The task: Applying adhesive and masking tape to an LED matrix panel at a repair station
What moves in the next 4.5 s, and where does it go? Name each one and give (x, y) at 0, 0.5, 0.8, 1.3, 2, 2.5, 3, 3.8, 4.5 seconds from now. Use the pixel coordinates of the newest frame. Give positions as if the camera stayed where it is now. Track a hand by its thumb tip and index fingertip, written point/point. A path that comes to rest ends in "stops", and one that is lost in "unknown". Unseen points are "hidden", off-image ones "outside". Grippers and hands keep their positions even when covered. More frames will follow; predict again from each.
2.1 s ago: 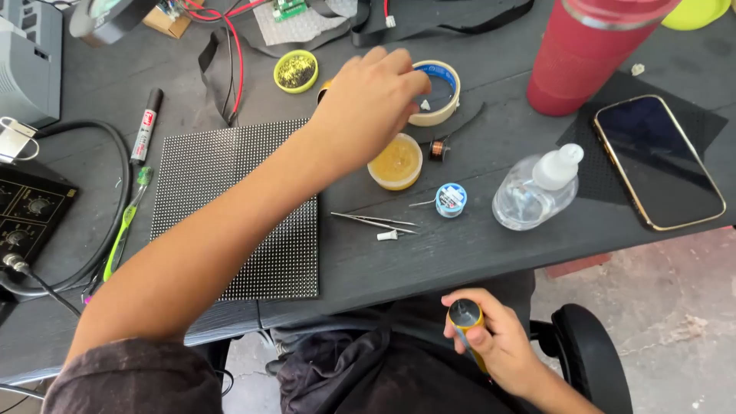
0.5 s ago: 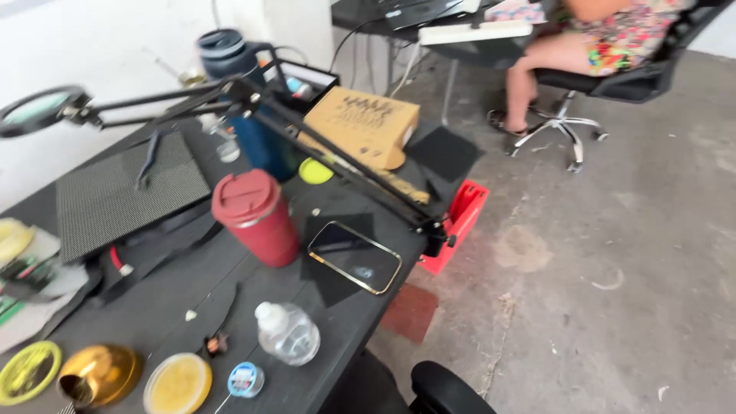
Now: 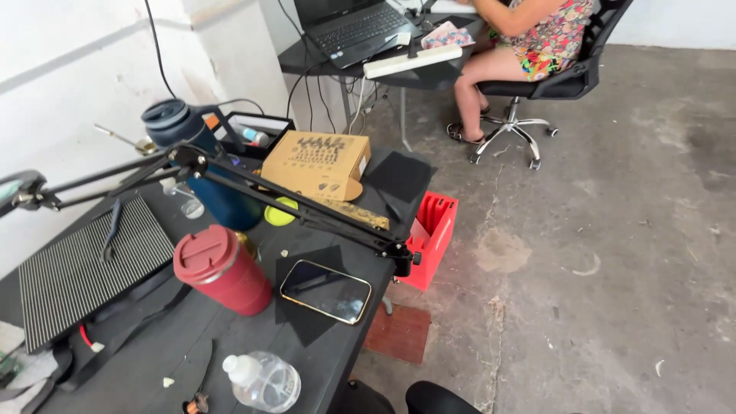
masking tape roll with blue core: hidden outside (132, 378) (151, 379) (151, 379) (151, 379) (151, 379) (159, 373) outside

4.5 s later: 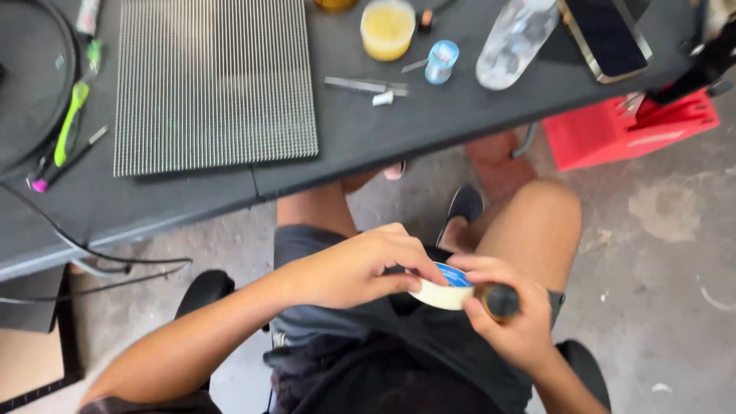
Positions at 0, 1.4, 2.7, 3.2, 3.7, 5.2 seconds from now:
yellow and black glue tube: (500, 302) (423, 293) (423, 284) (483, 255) (443, 164) (370, 243)
masking tape roll with blue core: (442, 285) (395, 256) (397, 257) (450, 206) (443, 97) (443, 97)
small crumpled piece of masking tape: hidden hidden hidden (368, 287) (346, 252) (350, 220)
left hand: (422, 287)/(446, 287) (369, 267)/(366, 263) (377, 281)/(379, 280) (364, 290)/(368, 284) (342, 252)/(342, 252) (350, 223)/(342, 211)
right hand: (467, 298)/(468, 279) (393, 283)/(401, 275) (396, 278)/(405, 271) (450, 230)/(462, 236) (413, 141)/(431, 141) (340, 259)/(351, 254)

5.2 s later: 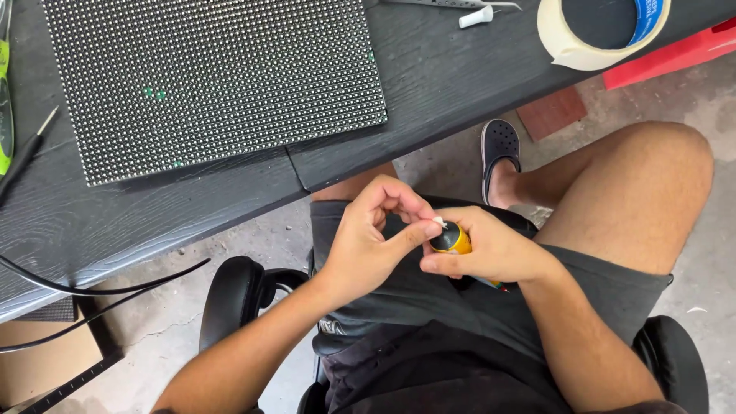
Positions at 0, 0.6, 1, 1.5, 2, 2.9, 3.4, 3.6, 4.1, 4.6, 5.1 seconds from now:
yellow and black glue tube: (458, 243) (468, 246) (465, 247) (468, 247) (471, 274) (466, 276) (460, 256) (450, 234) (458, 221) (454, 268) (473, 273)
small crumpled piece of masking tape: (438, 221) (430, 206) (434, 205) (438, 218) (438, 246) (444, 251) (441, 241) (436, 225) (434, 217) (424, 239) (436, 233)
left hand: (438, 227)/(424, 209) (426, 207)/(431, 191) (427, 213)/(432, 186) (430, 221)/(443, 209) (429, 250)/(450, 234) (437, 250)/(443, 242) (435, 242)/(439, 234) (431, 224)/(435, 220) (432, 223)/(434, 207) (426, 244)/(427, 236) (431, 261)/(435, 209)
right hand: (419, 267)/(433, 259) (438, 257)/(432, 235) (444, 254)/(433, 236) (457, 232)/(423, 232) (470, 244)/(428, 274) (474, 250)/(427, 272) (465, 265)/(425, 245) (442, 259)/(425, 227) (421, 247)/(428, 198) (456, 246)/(419, 266) (466, 213)/(426, 259)

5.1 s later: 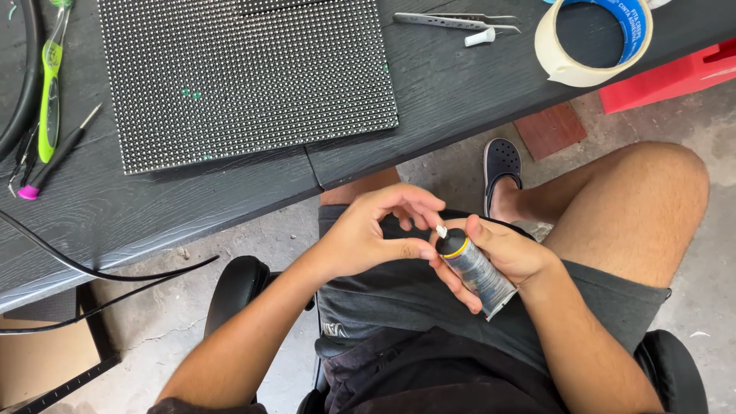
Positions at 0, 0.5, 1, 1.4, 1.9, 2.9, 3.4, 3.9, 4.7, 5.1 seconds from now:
yellow and black glue tube: (475, 273) (473, 276) (454, 237) (457, 220) (451, 221) (450, 223) (458, 228) (466, 235) stops
small crumpled piece of masking tape: (442, 231) hidden hidden hidden hidden (416, 206) hidden hidden hidden (425, 221)
left hand: (437, 256)/(441, 209) (434, 246)/(442, 241) (435, 225)/(433, 222) (426, 209)/(423, 204) (419, 200)/(420, 197) (404, 203)/(406, 205) (410, 208)/(419, 209) (426, 225)/(426, 221) (431, 230)/(427, 224) (414, 217)/(415, 216)
right hand: (469, 215)/(431, 259) (452, 223)/(427, 269) (438, 244)/(425, 221) (429, 231)/(442, 192) (428, 235)/(439, 199) (430, 232)/(435, 198) (439, 235)/(440, 207) (448, 241)/(441, 216) (451, 242)/(443, 218) (457, 243)/(449, 219)

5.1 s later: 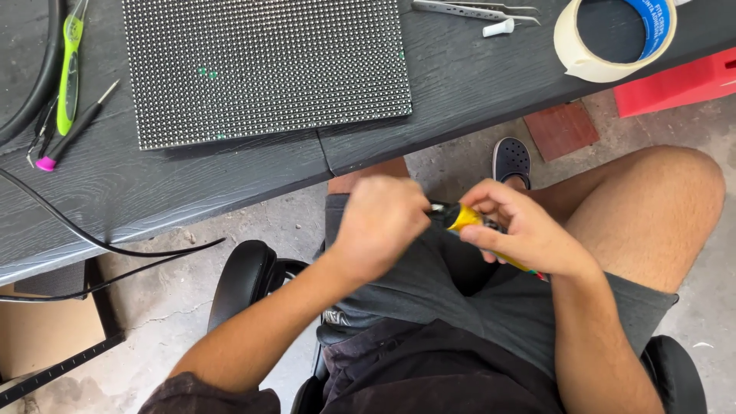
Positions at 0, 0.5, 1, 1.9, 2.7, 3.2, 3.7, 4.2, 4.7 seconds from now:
yellow and black glue tube: (477, 228) (476, 225) (469, 225) (473, 230) (503, 235) (483, 231) (515, 226) (643, 197) (731, 160)
small crumpled piece of masking tape: (436, 207) (434, 206) (428, 197) (427, 201) (420, 200) (428, 197) (451, 215) hidden hidden
left hand: (425, 202)/(426, 202) (429, 205)/(431, 202) (419, 194)/(419, 194) (417, 196)/(418, 203) (403, 195)/(411, 193) (419, 193)/(427, 184) (444, 208)/(450, 201) (565, 117)/(594, 126) (581, 64)/(612, 52)
right hand: (466, 233)/(459, 209) (460, 233)/(455, 207) (454, 225)/(453, 199) (460, 230)/(454, 208) (496, 238)/(494, 209) (480, 243)/(472, 207) (513, 235)/(507, 192) (651, 194)/(659, 151) (734, 162)/outside

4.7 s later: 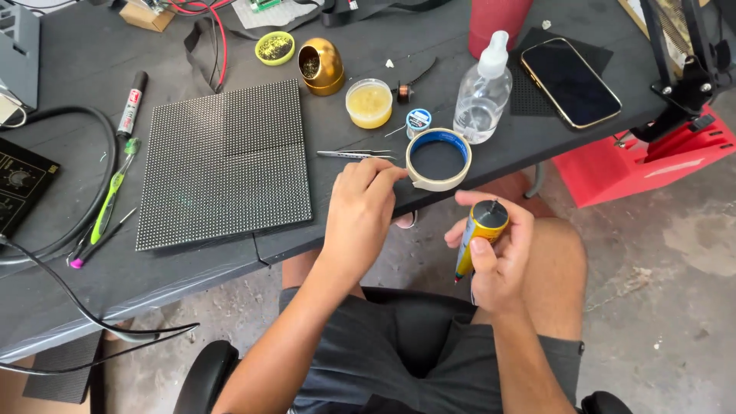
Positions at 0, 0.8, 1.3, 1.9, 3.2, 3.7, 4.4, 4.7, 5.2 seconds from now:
yellow and black glue tube: (480, 235) (461, 185) (462, 191) (463, 194) (455, 196) (449, 194) (391, 256) (350, 289) (350, 294)
short strip of masking tape: hidden hidden hidden hidden hidden hidden (325, 256) (303, 267) (312, 265)
left hand: (386, 184)/(401, 176) (386, 174)/(388, 172) (368, 183)/(383, 181) (368, 162)/(380, 175) (404, 203)/(409, 200) (408, 204)/(411, 204) (318, 253)/(310, 252) (302, 267)/(291, 275) (304, 271)/(307, 264)
right hand: (476, 236)/(487, 202) (449, 186)/(471, 164) (438, 197)/(473, 159) (434, 202)/(470, 159) (426, 201)/(458, 161) (420, 194)/(453, 158) (373, 271)/(377, 225) (338, 300)/(338, 278) (347, 290)/(335, 278)

